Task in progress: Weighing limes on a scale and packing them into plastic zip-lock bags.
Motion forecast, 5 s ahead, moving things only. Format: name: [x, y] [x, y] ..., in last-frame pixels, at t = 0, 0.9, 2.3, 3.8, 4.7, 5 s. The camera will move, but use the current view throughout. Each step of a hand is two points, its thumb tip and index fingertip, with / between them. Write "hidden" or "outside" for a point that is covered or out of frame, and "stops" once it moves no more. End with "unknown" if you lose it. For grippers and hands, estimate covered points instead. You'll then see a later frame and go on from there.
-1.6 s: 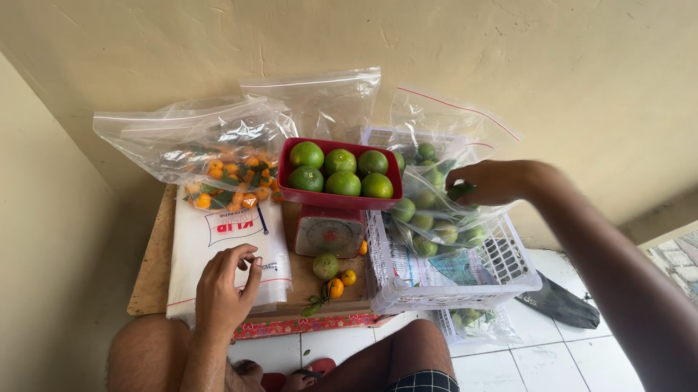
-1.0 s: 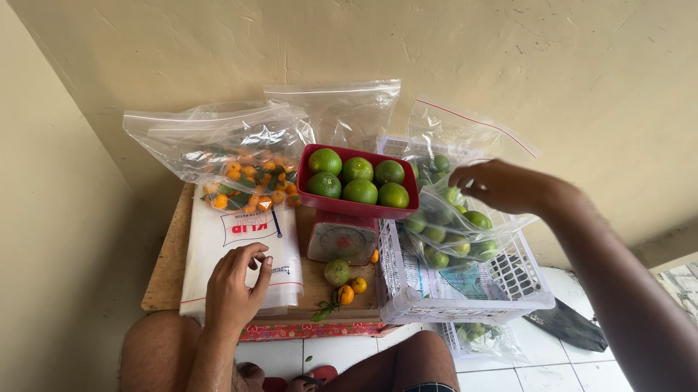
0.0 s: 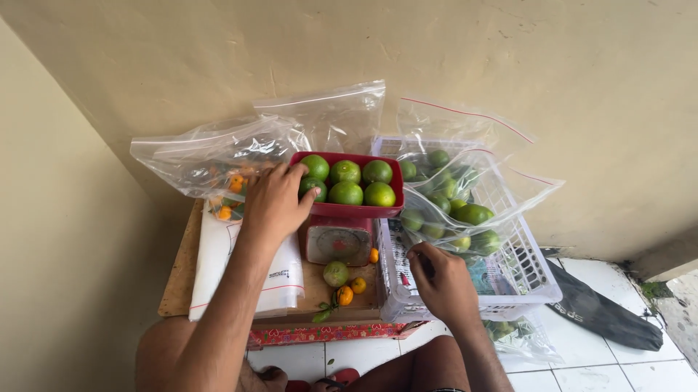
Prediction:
clear zip-lock bag of limes: [458, 212] [458, 212] [469, 216] [484, 219] [463, 214] [463, 218]
dark green lime: [312, 189] [403, 167] [451, 205] stops
green lime: [346, 195] hidden [352, 191] [485, 218] stops
left hand: [313, 190]/[302, 176] [400, 185]/[405, 149] [358, 198]/[361, 178] [476, 224]/[486, 206] [369, 192]/[369, 181] [370, 198]/[371, 182]
right hand: [413, 260]/[411, 257] [482, 245]/[487, 230] [513, 247]/[510, 234] [497, 242]/[487, 234] [489, 241]/[482, 229] [481, 242]/[484, 231]

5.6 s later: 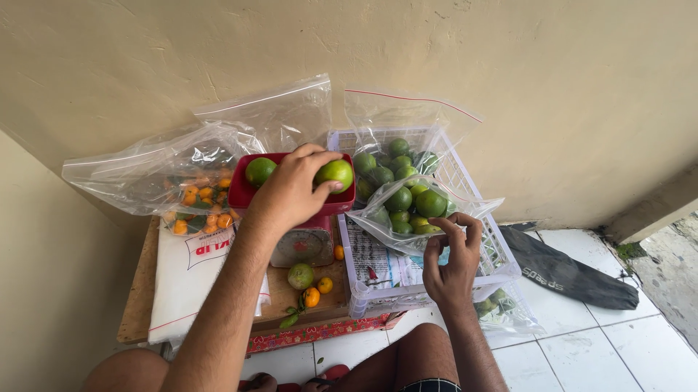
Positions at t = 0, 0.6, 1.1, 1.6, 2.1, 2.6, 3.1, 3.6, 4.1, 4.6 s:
clear zip-lock bag of limes: [417, 211] [423, 207] [419, 212] [415, 218] [416, 219] [427, 212] [431, 208] [425, 217] stops
yellow-green lime: [335, 175] [430, 213] [416, 214] stops
green lime: [261, 171] [261, 171] [261, 171] [266, 177] [266, 175] [426, 212] [452, 214] stops
left hand: [336, 188]/[339, 161] [424, 215]/[430, 205] [372, 209]/[379, 190] [267, 193]/[266, 166] [267, 192]/[266, 162] [415, 229]/[429, 192] [437, 212]/[454, 191] [303, 190]/[302, 162] [300, 192]/[299, 163] [298, 187]/[300, 155]
right hand: [435, 234]/[433, 217] [428, 232]/[453, 208] [429, 231]/[446, 210] [430, 233]/[444, 211] [432, 235]/[451, 211] [438, 239]/[469, 217] [446, 245]/[463, 239] stops

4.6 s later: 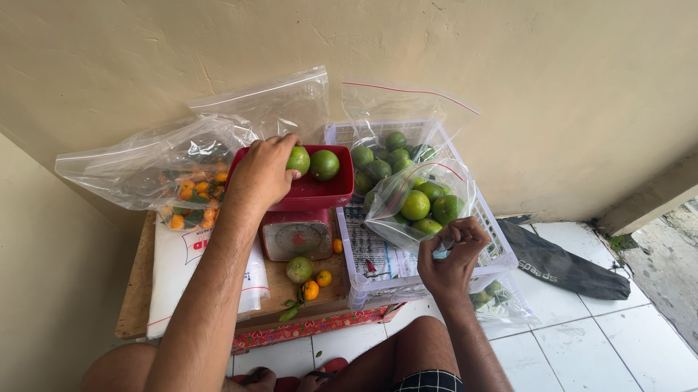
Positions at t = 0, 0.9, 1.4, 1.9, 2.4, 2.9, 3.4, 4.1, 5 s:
clear zip-lock bag of limes: [422, 207] [430, 200] [422, 207] [419, 207] [423, 203] [426, 201] [432, 203] [431, 219] [422, 236]
green lime with pale spot: [296, 160] [273, 166] [276, 168] [278, 170] [401, 199] [420, 172] hidden hidden hidden
green lime: [324, 166] [444, 193] [435, 215] [435, 215] [435, 215] [435, 215] hidden hidden hidden
left hand: [296, 177]/[297, 146] [424, 209]/[437, 189] [322, 163]/[328, 146] [279, 184]/[284, 162] [393, 211]/[408, 180] [411, 226]/[402, 197] [415, 171]/[410, 164] [398, 205]/[394, 197] [382, 218]/[378, 198]
right hand: [442, 239]/[457, 227] [444, 238]/[460, 224] [445, 241]/[460, 229] [442, 241]/[457, 229] [443, 237]/[457, 226] [443, 233]/[459, 221] [487, 189]/[484, 184] [514, 177]/[525, 164] [406, 210]/[398, 200]

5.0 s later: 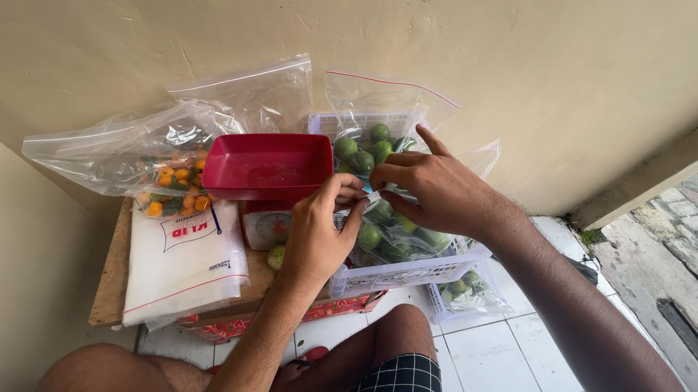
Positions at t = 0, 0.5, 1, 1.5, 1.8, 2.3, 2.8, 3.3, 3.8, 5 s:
clear zip-lock bag of limes: [401, 225] [402, 225] [405, 225] [405, 225] [406, 224] [408, 226] [409, 228] [411, 227] [412, 226] [417, 220]
left hand: [363, 208]/[359, 188] [361, 205]/[360, 196] [365, 206]/[364, 195] [370, 205]/[362, 188] [364, 202]/[364, 195] [375, 205]/[374, 197] [375, 204]/[373, 195] [376, 207]/[376, 196] [383, 204]/[383, 197] [381, 206]/[383, 204]
right hand: [387, 201]/[379, 191] [385, 195]/[384, 187] [380, 200]/[378, 192] [389, 198]/[388, 188] [395, 193]/[395, 186] [396, 204]/[395, 193] [395, 199]/[395, 190] [397, 203]/[396, 195] [405, 195]/[406, 194] [441, 178]/[446, 177]

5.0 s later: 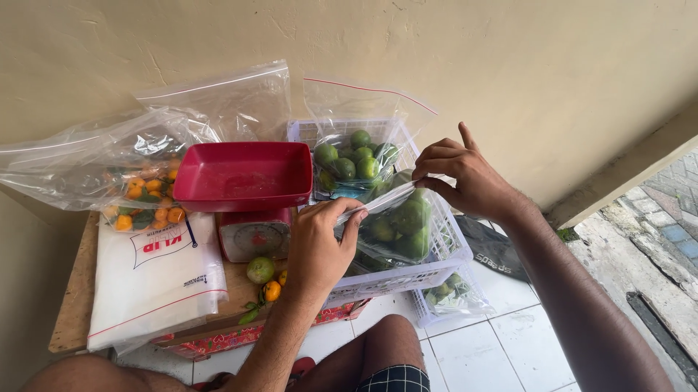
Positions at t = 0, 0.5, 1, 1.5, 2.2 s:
left hand: [359, 213]/[361, 211] [396, 193]/[396, 186] [402, 193]/[402, 188] [413, 192]/[405, 183] [426, 177]/[424, 182]
right hand: [418, 185]/[422, 184] [424, 188]/[422, 181] [440, 179]/[439, 176] [454, 170]/[453, 167] [450, 177]/[448, 164]

